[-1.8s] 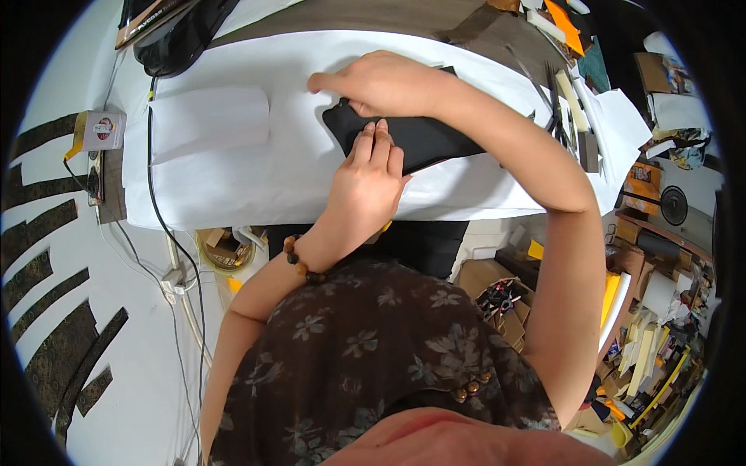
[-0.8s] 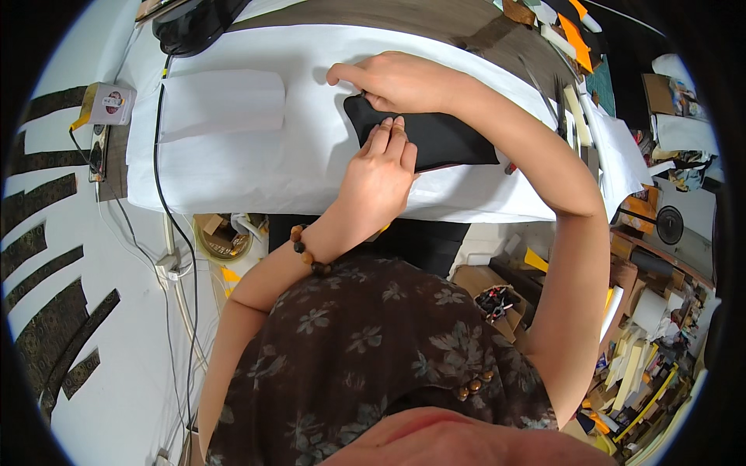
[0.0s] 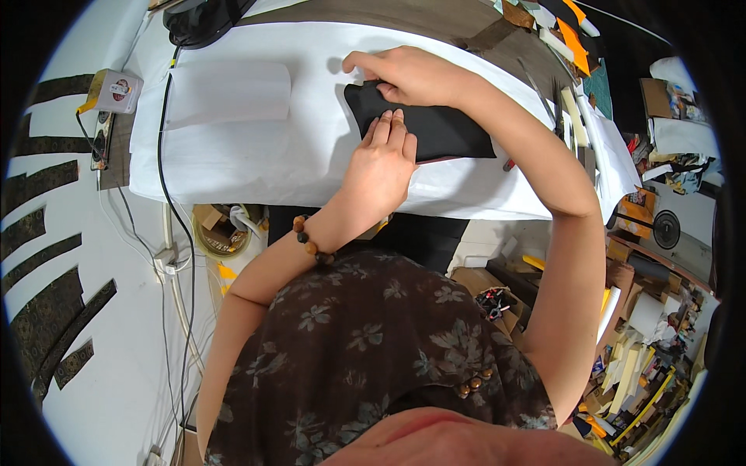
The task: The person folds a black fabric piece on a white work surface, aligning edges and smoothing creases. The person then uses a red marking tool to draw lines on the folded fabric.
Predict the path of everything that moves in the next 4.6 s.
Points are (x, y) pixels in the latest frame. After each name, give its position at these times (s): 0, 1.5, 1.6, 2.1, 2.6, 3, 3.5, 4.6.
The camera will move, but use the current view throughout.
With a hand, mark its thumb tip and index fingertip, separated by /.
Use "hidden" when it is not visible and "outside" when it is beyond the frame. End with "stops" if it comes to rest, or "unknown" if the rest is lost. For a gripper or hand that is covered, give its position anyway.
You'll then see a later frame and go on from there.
black fabric piece with reddish-brown edge: (420, 123) (414, 118) (410, 120) (408, 135) (420, 129) (412, 127) (420, 134) (416, 123)
left hand: (410, 164)/(403, 132) (402, 84)/(390, 73) (400, 88)/(386, 81) (407, 86)/(380, 69) (413, 84)/(405, 64) (424, 106)/(407, 63) (430, 104)/(408, 67) (421, 66)/(432, 46)
right hand: (385, 85)/(352, 72) (450, 98)/(466, 67) (449, 106)/(464, 79) (425, 97)/(435, 51) (469, 87)/(475, 73) (445, 147)/(466, 99) (449, 109)/(469, 66) (446, 124)/(471, 93)

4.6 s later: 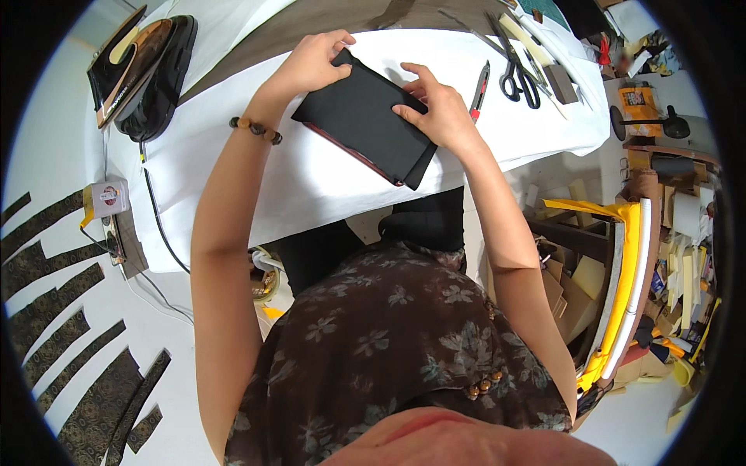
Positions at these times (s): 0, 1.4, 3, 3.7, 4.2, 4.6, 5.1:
black fabric piece with reddish-brown edge: (367, 120) (381, 123) (388, 122) (384, 121) (381, 120) (378, 122) (374, 122)
left hand: (348, 66)/(350, 42) (361, 109)/(330, 80) (360, 109)/(333, 85) (365, 94)/(351, 74) (371, 97)/(355, 68) stops
right hand: (395, 108)/(405, 67) (386, 83)/(358, 72) (357, 67)/(315, 46) (386, 105)/(390, 60) (383, 108)/(387, 65) (381, 108)/(384, 64) (381, 107)/(388, 77)

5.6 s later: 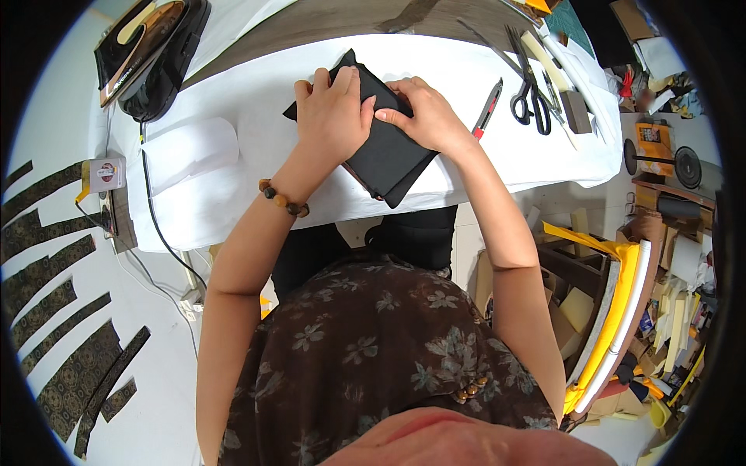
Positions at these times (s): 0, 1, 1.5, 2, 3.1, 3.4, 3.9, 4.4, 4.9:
black fabric piece with reddish-brown edge: (368, 128) (367, 126) (372, 131) (368, 128) (376, 113) (374, 124) (381, 127) stops
left hand: (370, 100)/(356, 73) (362, 113)/(383, 94) (361, 98)/(367, 61) (354, 110)/(336, 78) (350, 106)/(309, 92) (366, 128)/(344, 94) (371, 139)/(372, 98) (371, 139)/(375, 99) (371, 151)/(375, 106)
right hand: (375, 115)/(391, 87) (375, 112)/(386, 84) (375, 117)/(375, 85) (341, 83)/(322, 62) (437, 61)/(442, 41) (410, 91)/(400, 75) (406, 89)/(379, 59) (388, 60)/(372, 30) (391, 68)/(377, 46)

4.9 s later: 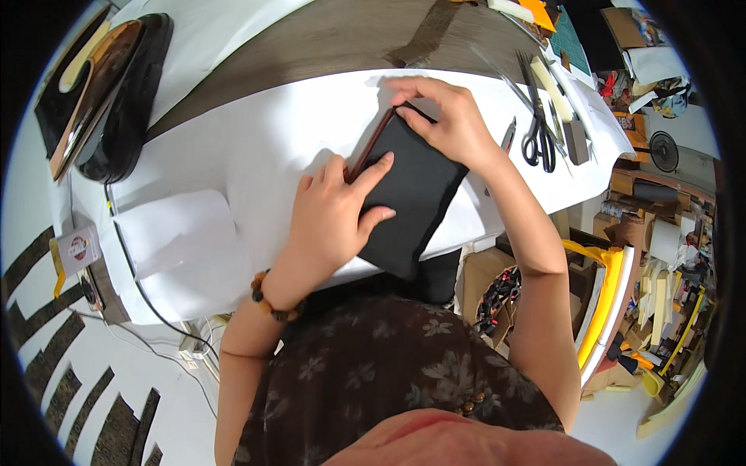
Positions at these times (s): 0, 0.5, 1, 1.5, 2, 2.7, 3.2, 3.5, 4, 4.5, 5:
black fabric piece with reddish-brown edge: (402, 190) (401, 185) (400, 181) (405, 189) (406, 193) (395, 189) (396, 185) (396, 187) (394, 189) (399, 187) (368, 161)
left hand: (387, 213)/(391, 162) (387, 220)/(387, 165) (387, 218)/(390, 166) (390, 215)/(387, 162) (387, 210)/(384, 160) (385, 208)/(380, 153) (382, 203)/(383, 149) (382, 205)/(382, 150) (381, 203)/(384, 149) (374, 178)/(384, 122) (386, 208)/(365, 173)
right hand: (404, 111)/(390, 84) (416, 149)/(405, 128) (416, 126)/(406, 80) (411, 114)/(387, 72) (399, 111)/(367, 89) (419, 133)/(398, 110) (428, 124)/(394, 111) (429, 131)/(395, 109) (420, 137)/(399, 112) (392, 120)/(379, 97) (423, 160)/(420, 138)

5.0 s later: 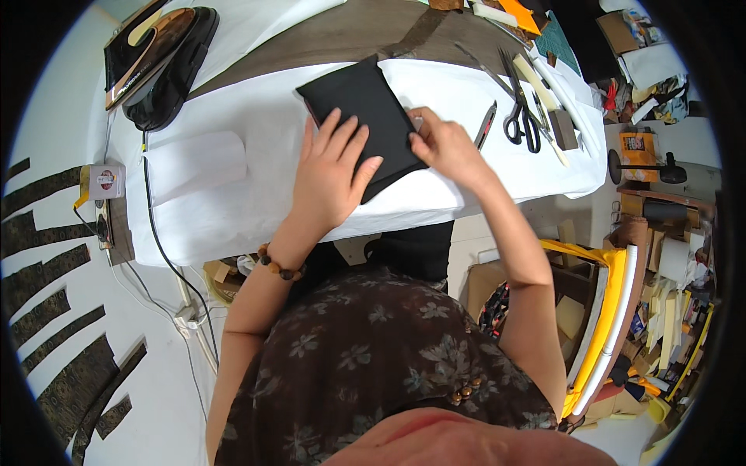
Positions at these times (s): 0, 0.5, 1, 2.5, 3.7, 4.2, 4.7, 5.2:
black fabric piece with reddish-brown edge: (365, 128) (362, 124) (362, 131) (335, 141) stops
left hand: (376, 161)/(359, 132) (383, 159)/(359, 118) (384, 163)/(363, 117) (371, 164)/(368, 127) stops
right hand: (414, 134)/(412, 117) (389, 91)/(369, 76) (357, 100)/(332, 89) (388, 110)/(372, 88) (371, 120)/(375, 88) (375, 119)/(372, 88) (370, 119)/(355, 95) (375, 112)/(358, 91)

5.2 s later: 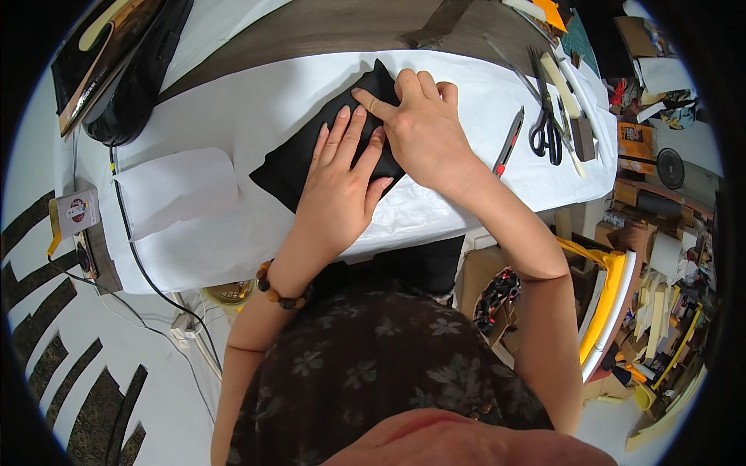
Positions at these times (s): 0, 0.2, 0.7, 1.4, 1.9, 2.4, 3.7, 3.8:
right hand: (390, 115)/(369, 88) (390, 114)/(368, 89) (395, 108)/(374, 81) (538, 136)/(534, 147) (485, 152)/(481, 151) (254, 318)/(255, 316) (237, 435)/(237, 436) (243, 444)/(243, 445)

